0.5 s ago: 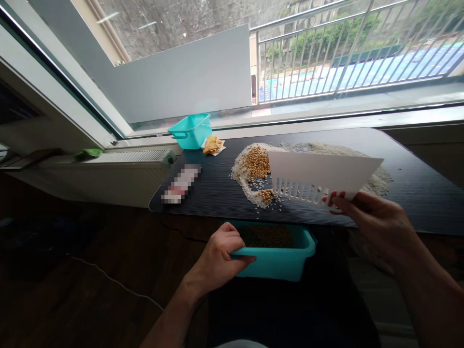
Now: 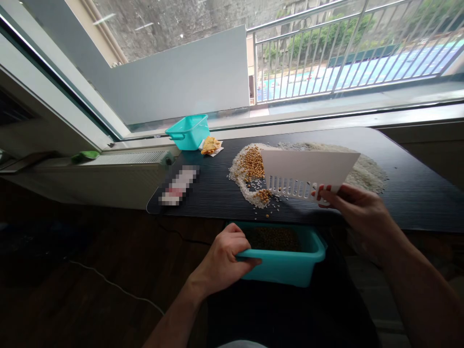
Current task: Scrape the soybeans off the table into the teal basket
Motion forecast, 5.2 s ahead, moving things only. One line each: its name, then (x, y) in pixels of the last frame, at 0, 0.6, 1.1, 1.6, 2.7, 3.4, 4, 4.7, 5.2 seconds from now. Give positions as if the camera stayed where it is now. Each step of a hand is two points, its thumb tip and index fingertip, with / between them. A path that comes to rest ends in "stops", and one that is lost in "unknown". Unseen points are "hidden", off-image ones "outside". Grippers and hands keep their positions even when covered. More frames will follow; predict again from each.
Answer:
white slotted plastic scraper: (304, 172) (301, 173) (308, 177) (306, 178) hidden (301, 183) (301, 185) (322, 187) (308, 171)
teal basket with beans: (278, 253) (280, 254) (276, 251) (276, 250) (275, 249) (277, 249) (277, 247) (271, 243) (277, 255)
yellow soybeans: (253, 164) (252, 166) (252, 163) (251, 161) hidden (252, 156) (255, 155) (253, 158) (251, 163)
left hand: (256, 256)/(240, 264) (258, 257)/(240, 266) (255, 253)/(236, 261) (253, 253)/(236, 262) (254, 252)/(236, 258) (255, 251)/(238, 259) (256, 249)/(238, 257) (252, 246)/(234, 254) (255, 257)/(236, 266)
right hand: (314, 190)/(316, 190) (318, 189)/(313, 190) (323, 195)/(321, 195) (320, 195)/(319, 197) unknown

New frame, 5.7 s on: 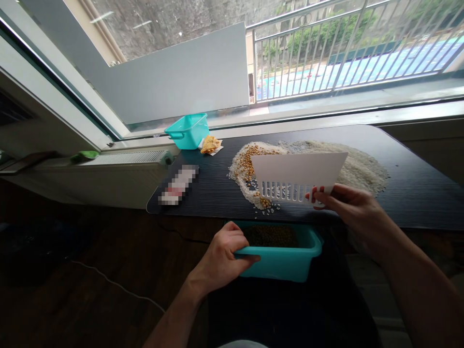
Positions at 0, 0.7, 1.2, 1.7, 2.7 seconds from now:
white slotted plastic scraper: (296, 176) (300, 180) (301, 182) (302, 184) (297, 184)
yellow soybeans: (249, 161) (252, 157) (253, 157) (254, 157) (258, 155)

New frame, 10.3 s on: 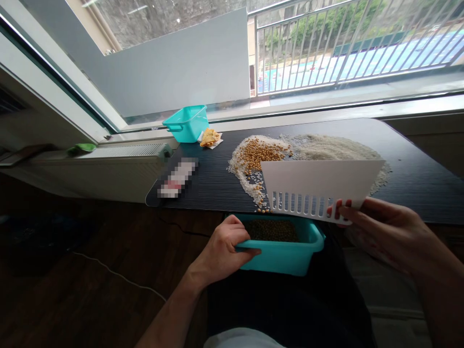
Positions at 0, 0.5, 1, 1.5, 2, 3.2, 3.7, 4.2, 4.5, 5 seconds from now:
white slotted plastic scraper: (317, 188) (312, 184) (302, 184) (293, 191) (314, 191) (302, 174) (313, 180) (309, 189) (301, 186) (303, 177)
right hand: (333, 206)/(330, 204) (333, 203)/(327, 201) (324, 203)/(316, 200) (310, 212)/(302, 208) (321, 214)/(321, 212) (315, 192)/(312, 196) (329, 202)/(325, 203) (330, 209)/(323, 205) (322, 207)/(315, 205) (316, 196)/(313, 197)

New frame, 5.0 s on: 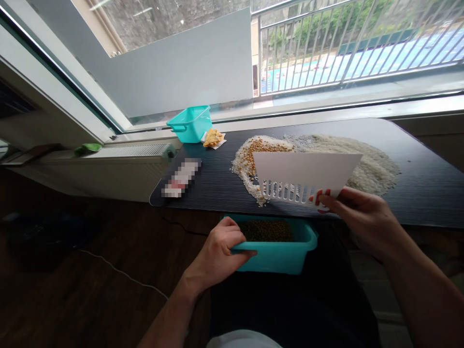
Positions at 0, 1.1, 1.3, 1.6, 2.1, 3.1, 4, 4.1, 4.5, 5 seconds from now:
white slotted plastic scraper: (303, 176) (291, 181) (281, 186) (320, 172) (330, 165) (294, 164) (317, 167) (314, 174) (324, 191) (340, 186)
teal basket with beans: (272, 244) (271, 243) (271, 242) (269, 242) (271, 244) (278, 246) (275, 242) (277, 243) (291, 249) (288, 244)
left hand: (251, 247)/(235, 258) (251, 247)/(236, 256) (250, 247)/(235, 256) (249, 246)/(234, 255) (249, 247)/(238, 255) (254, 248)/(242, 257) (258, 246)/(241, 254) (260, 245)/(242, 254) (272, 246)/(252, 251) (211, 201)/(205, 183)
right hand: (315, 195)/(313, 196) (311, 200)/(303, 201) (303, 202)/(296, 202) (333, 192)/(329, 194) (338, 183)/(338, 182) (312, 177)/(305, 179) (327, 190)/(322, 194) (326, 193)/(322, 197) (325, 212)/(325, 212) (332, 211)/(330, 213)

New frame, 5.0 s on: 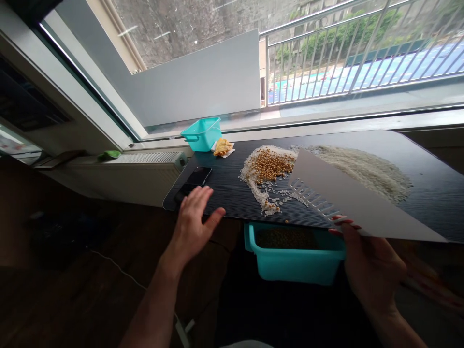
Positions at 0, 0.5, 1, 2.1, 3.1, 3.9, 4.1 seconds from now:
white slotted plastic scraper: (347, 198) (346, 197) (343, 197) (324, 192) (309, 187) (304, 189) (308, 188)
left hand: (221, 207)/(215, 191) (224, 228)/(225, 219) (272, 266)/(263, 252) (257, 270)/(243, 268) stops
right hand: (339, 223)/(338, 225) (340, 223)/(337, 225) (335, 219)/(334, 223) (336, 206)/(335, 212) (326, 199)/(321, 203) (320, 201)/(318, 202) (325, 199)/(321, 200)

